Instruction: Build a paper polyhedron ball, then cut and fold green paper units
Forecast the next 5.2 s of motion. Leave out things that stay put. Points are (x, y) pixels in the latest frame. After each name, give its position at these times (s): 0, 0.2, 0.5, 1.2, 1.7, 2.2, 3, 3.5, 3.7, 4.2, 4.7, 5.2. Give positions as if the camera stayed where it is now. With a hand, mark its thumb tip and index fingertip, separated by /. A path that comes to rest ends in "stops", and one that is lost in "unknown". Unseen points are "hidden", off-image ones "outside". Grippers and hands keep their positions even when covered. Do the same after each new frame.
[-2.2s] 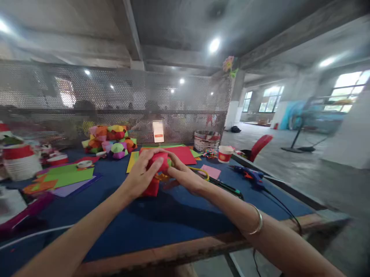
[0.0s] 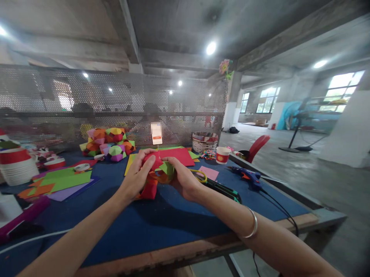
multicolored paper polyhedron ball: (162, 170) (163, 169) (165, 165) (172, 157) (168, 162) (162, 159) (160, 159) (160, 159) (161, 158) (155, 167) (156, 167) (157, 164)
left hand: (155, 155)/(156, 153) (157, 157)/(157, 149) (163, 163)/(161, 148) (174, 175)/(156, 152) (175, 174)/(161, 151) (170, 168)/(155, 148) (161, 156)/(154, 148) (162, 158)/(152, 150) (164, 159)/(153, 150) (156, 166)/(162, 145) (156, 158)/(162, 153) (153, 154)/(158, 151)
right hand: (166, 159)/(162, 160) (168, 157)/(164, 160) (171, 156)/(167, 158) (178, 150)/(172, 151) (172, 158)/(162, 156) (169, 153)/(166, 159) (165, 153)/(162, 156) (164, 158)/(161, 158) (165, 156)/(164, 156) (157, 166)/(158, 164) (164, 163)/(157, 158) (166, 159)/(160, 156)

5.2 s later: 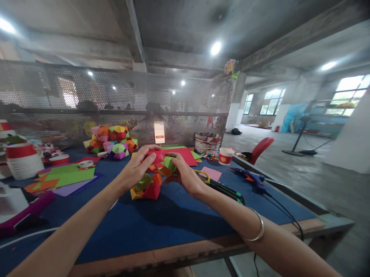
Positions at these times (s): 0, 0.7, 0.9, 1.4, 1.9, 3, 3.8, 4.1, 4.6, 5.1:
left hand: (157, 153)/(162, 150) (159, 158)/(161, 153) (159, 158)/(160, 152) (157, 163)/(161, 152) (162, 161)/(163, 152) (165, 160)/(162, 148) (153, 147)/(162, 151) (155, 154)/(161, 149) (161, 159)/(168, 150) (163, 161)/(167, 155)
right hand: (170, 158)/(164, 155) (170, 159)/(166, 156) (169, 158)/(166, 156) (169, 159)/(166, 157) (172, 156)/(168, 155) (161, 165)/(165, 152) (162, 162)/(164, 148) (162, 165)/(163, 152) (158, 171)/(160, 153) (159, 170)/(160, 155)

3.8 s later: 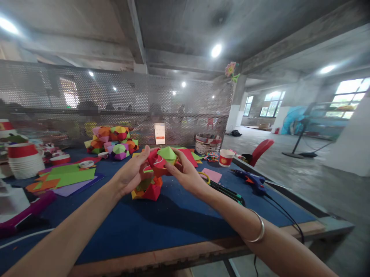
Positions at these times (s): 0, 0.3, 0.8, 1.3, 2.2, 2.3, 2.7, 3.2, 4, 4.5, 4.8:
left hand: (155, 148)/(163, 152) (156, 154)/(162, 150) (162, 160)/(170, 151) (164, 162)/(168, 156) (163, 157)/(162, 151) (163, 157)/(161, 151) (161, 153)/(156, 150) (157, 152)/(153, 148) stops
right hand: (164, 163)/(165, 149) (163, 166)/(164, 153) (159, 172)/(162, 154) (160, 171)/(161, 156) (154, 187)/(164, 155) (154, 186)/(164, 156) (159, 183)/(168, 153) stops

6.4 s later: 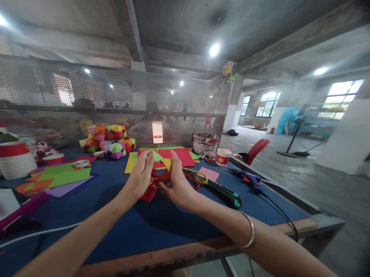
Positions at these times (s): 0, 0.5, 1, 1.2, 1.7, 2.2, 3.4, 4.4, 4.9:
multicolored paper polyhedron ball: (160, 166) (161, 167) (161, 166) (162, 166) (162, 165) (161, 163) (161, 161) (168, 158) (167, 160)
left hand: (155, 153)/(157, 155) (155, 156)/(156, 155) (155, 155)/(157, 154) (156, 155)/(158, 153) (157, 155)/(156, 160) (158, 155)/(157, 155) (148, 149)/(149, 146) (168, 166)/(162, 146) (169, 169)/(164, 150)

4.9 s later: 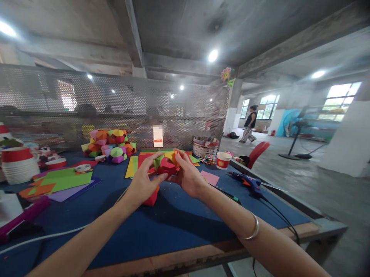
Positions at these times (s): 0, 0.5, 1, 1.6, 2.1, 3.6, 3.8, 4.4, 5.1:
multicolored paper polyhedron ball: (167, 165) (163, 169) (163, 174) (163, 170) (162, 170) (163, 170) (165, 170) (164, 168) (163, 167)
left hand: (169, 173)/(164, 155) (165, 169)/(166, 151) (164, 172)/(172, 158) (161, 166)/(159, 153) (161, 165)/(158, 155) (163, 168)/(163, 155) (161, 166)/(166, 156) (157, 159)/(158, 149) (169, 166)/(159, 155)
right hand: (174, 152)/(173, 152) (164, 162)/(164, 155) (162, 166)/(162, 161) (165, 164)/(167, 158) (165, 164)/(167, 158) (164, 165)/(165, 160) (165, 163)/(167, 159) (168, 158)/(166, 160) (170, 156)/(169, 157)

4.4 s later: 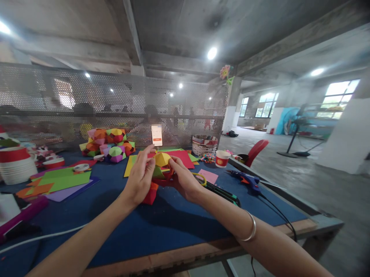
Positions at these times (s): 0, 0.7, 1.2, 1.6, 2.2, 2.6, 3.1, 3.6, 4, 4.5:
multicolored paper polyhedron ball: (162, 167) (162, 165) (154, 162) (157, 170) (153, 171) (153, 166) (153, 168) (155, 164) (158, 168) (158, 169)
left hand: (155, 158)/(156, 147) (167, 165)/(157, 154) (152, 162)/(147, 145) (149, 170)/(162, 155) (138, 165)/(147, 160) (139, 164)/(150, 151) (150, 158)/(146, 154) (149, 156)/(143, 140) (158, 163)/(151, 151) (161, 162)/(157, 151)

